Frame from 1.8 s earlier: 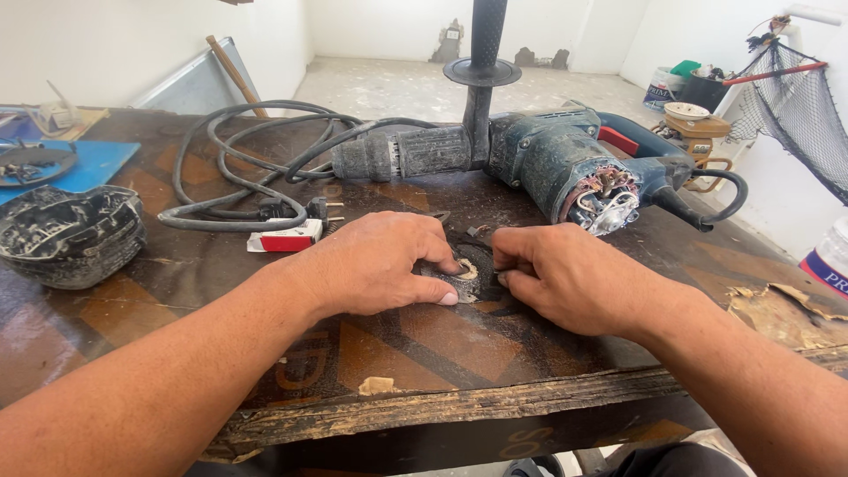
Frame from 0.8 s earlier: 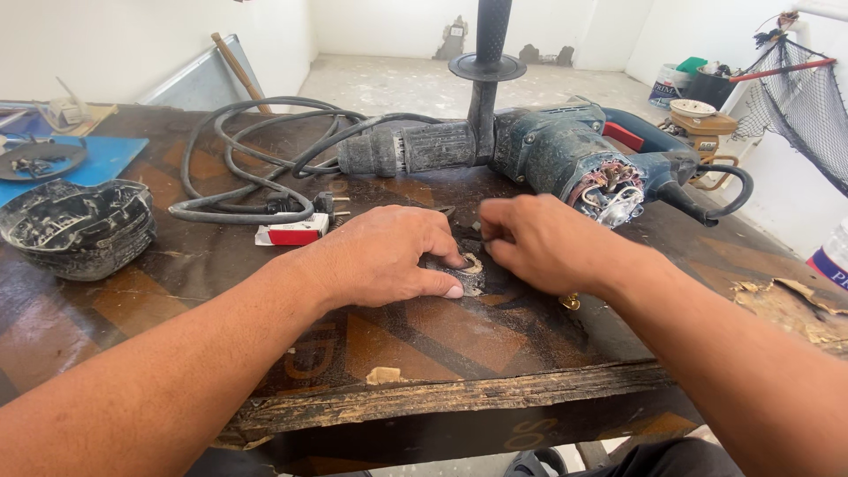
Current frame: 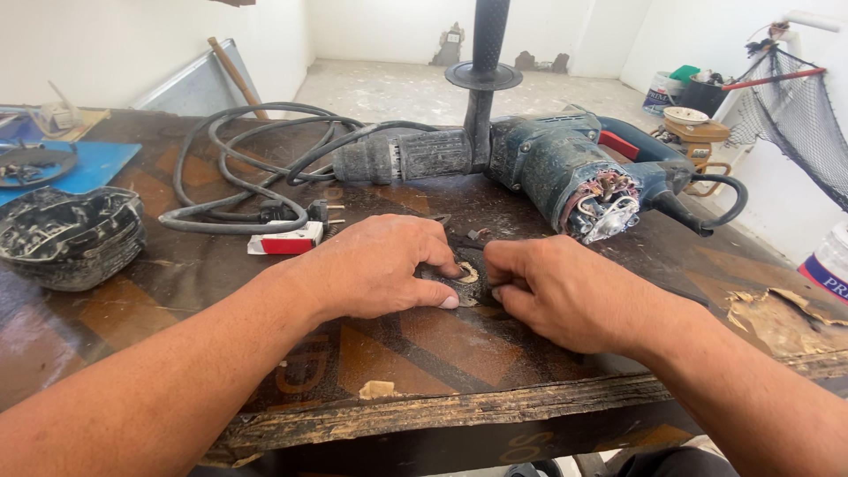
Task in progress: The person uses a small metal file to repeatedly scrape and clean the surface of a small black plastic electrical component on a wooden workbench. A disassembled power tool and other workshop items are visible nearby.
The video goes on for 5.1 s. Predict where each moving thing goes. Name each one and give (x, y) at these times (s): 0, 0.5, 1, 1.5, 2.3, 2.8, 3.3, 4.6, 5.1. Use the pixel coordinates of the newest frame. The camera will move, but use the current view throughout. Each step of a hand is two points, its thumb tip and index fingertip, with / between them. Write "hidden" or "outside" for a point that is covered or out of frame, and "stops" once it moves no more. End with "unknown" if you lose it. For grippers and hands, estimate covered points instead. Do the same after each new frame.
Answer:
small black carbon brush block: (493, 291) (487, 275) (481, 260) (476, 245) (500, 281) hidden hidden hidden hidden
right hand: (502, 300)/(509, 288) (501, 278)/(510, 270) (494, 258)/(501, 251) (481, 246)/(485, 239) (506, 288)/(515, 276) (502, 279)/(515, 272) (494, 262)/(509, 257) (509, 290)/(521, 281) (497, 269)/(514, 264)

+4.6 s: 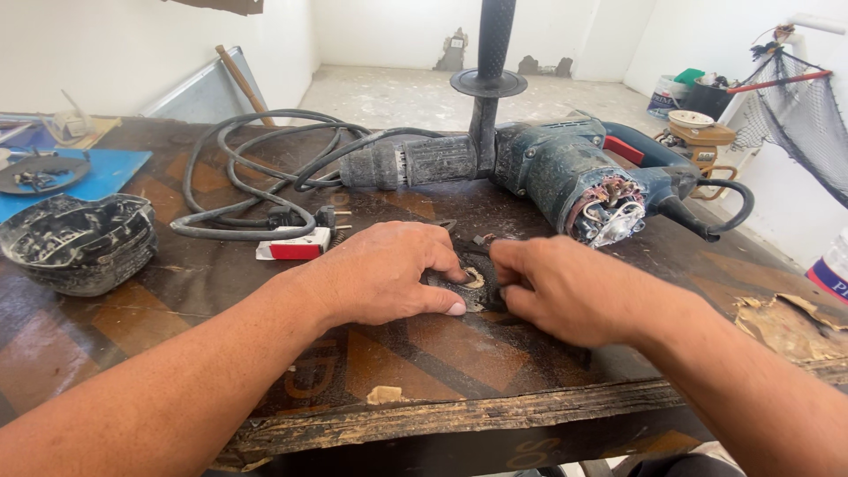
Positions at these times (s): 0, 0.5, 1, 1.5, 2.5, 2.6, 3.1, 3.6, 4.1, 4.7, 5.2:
small black carbon brush block: hidden hidden (482, 251) (478, 247) hidden hidden hidden (501, 286) (500, 285) (506, 286) (482, 243)
right hand: (510, 297)/(522, 288) (498, 276)/(515, 271) (489, 256)/(495, 247) (485, 252)/(490, 243) (502, 277)/(514, 266) (486, 258)/(494, 250) (501, 276)/(513, 266) (506, 294)/(514, 279) (506, 291)/(519, 280) (512, 292)/(523, 279) (492, 241)/(501, 247)

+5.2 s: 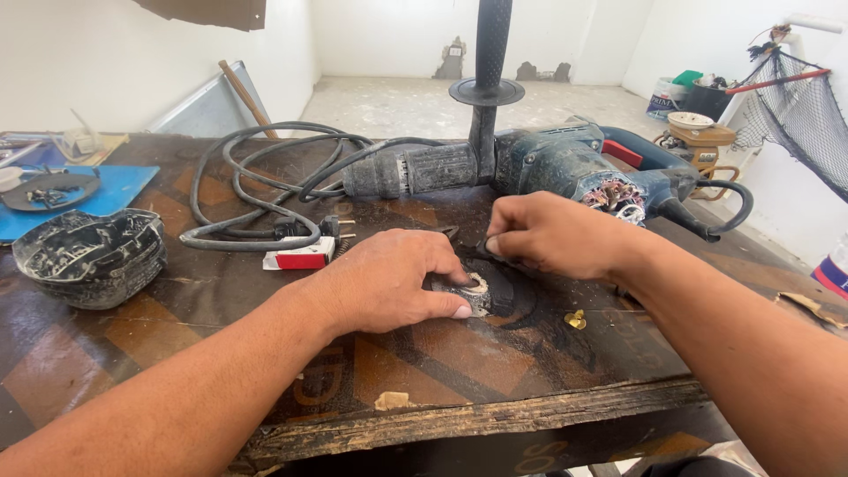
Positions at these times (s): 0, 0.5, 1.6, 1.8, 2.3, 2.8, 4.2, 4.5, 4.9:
small black carbon brush block: (484, 248) (512, 228) (506, 274) (500, 277) (492, 265) hidden hidden hidden hidden
left hand: (464, 314)/(458, 286) (486, 233)/(490, 219) (468, 284)/(466, 266) (469, 297)/(463, 276) (462, 297)/(455, 282) stops
right hand: (493, 246)/(503, 252) (529, 216)/(531, 234) (513, 277)/(515, 269) (509, 280)/(510, 269) (500, 266)/(510, 260) (501, 271)/(511, 266) (508, 277)/(527, 271) (498, 262)/(505, 253) (519, 292)/(528, 283)

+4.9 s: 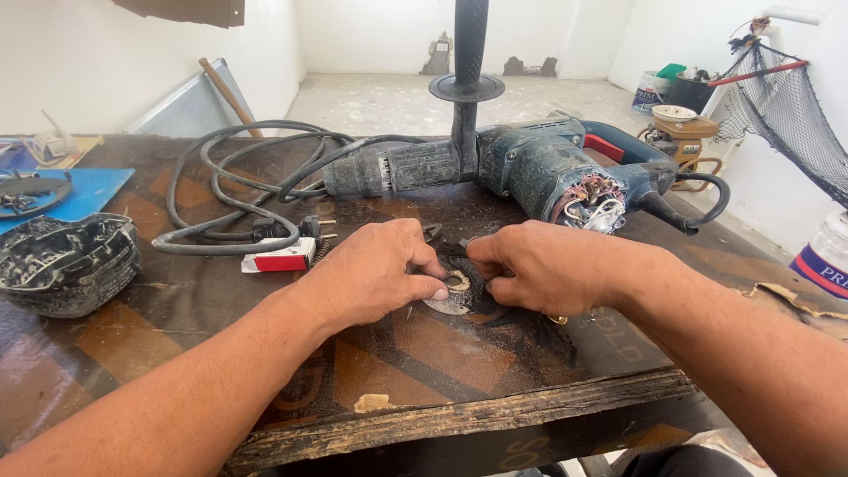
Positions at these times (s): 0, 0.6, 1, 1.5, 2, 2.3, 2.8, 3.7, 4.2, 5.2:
right hand: (497, 292)/(506, 282) (496, 289)/(503, 281) (487, 289)/(492, 282) (475, 270)/(482, 259) (467, 261)/(474, 252) (485, 296)/(494, 283) (487, 302)/(495, 289) (461, 261)/(471, 251) (464, 265)/(472, 254) (482, 286)/(499, 275)

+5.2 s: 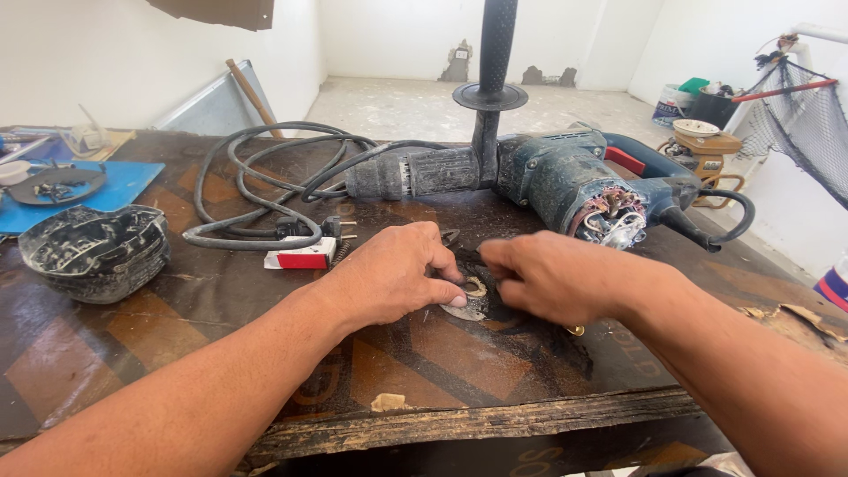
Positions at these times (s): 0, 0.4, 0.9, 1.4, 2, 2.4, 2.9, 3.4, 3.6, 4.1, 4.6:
small black carbon brush block: hidden hidden hidden hidden hidden (483, 261) (486, 259) (485, 255) (485, 254) (521, 225) (501, 263)
left hand: (463, 305)/(451, 287) (464, 306)/(454, 285) (465, 304)/(455, 283) (463, 305)/(453, 286) (464, 305)/(454, 284) (464, 305)/(454, 286) (467, 305)/(455, 286) (465, 304)/(453, 286) (465, 302)/(453, 285) (468, 276)/(461, 270) (464, 292)/(452, 279)
right hand: (504, 291)/(520, 281) (507, 301)/(518, 289) (503, 286)/(521, 279) (497, 275)/(506, 265) (505, 293)/(515, 280) (487, 267)/(492, 254) (487, 266)/(495, 255) (492, 271)/(499, 259) (487, 258)/(506, 256) (532, 218)/(543, 230) (505, 264)/(522, 271)

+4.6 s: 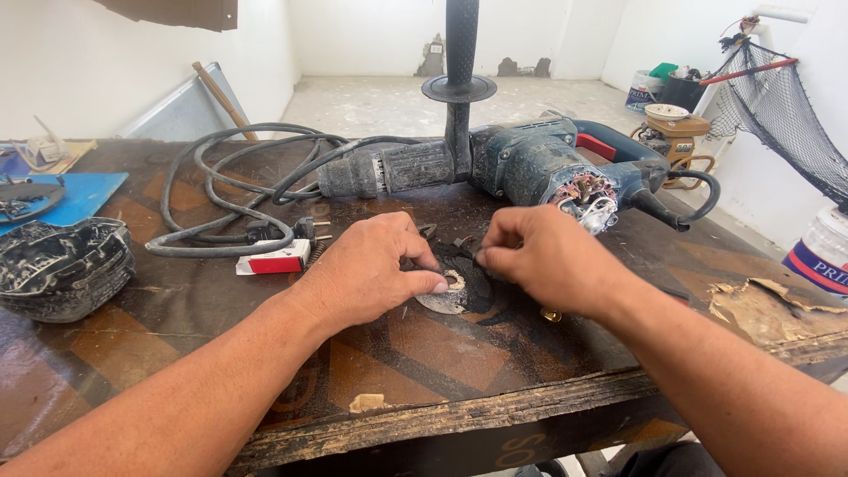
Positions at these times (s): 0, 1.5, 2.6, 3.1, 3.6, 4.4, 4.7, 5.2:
small black carbon brush block: (478, 257) (468, 263) hidden (469, 302) (471, 297) (472, 290) (461, 255) (463, 252)
right hand: (481, 258)/(499, 264) (471, 262)/(480, 258) (480, 288)/(489, 279) (478, 307)/(493, 298) (479, 270)/(494, 265) (479, 295)/(493, 283) (467, 256)/(479, 249) (466, 254)/(478, 245)

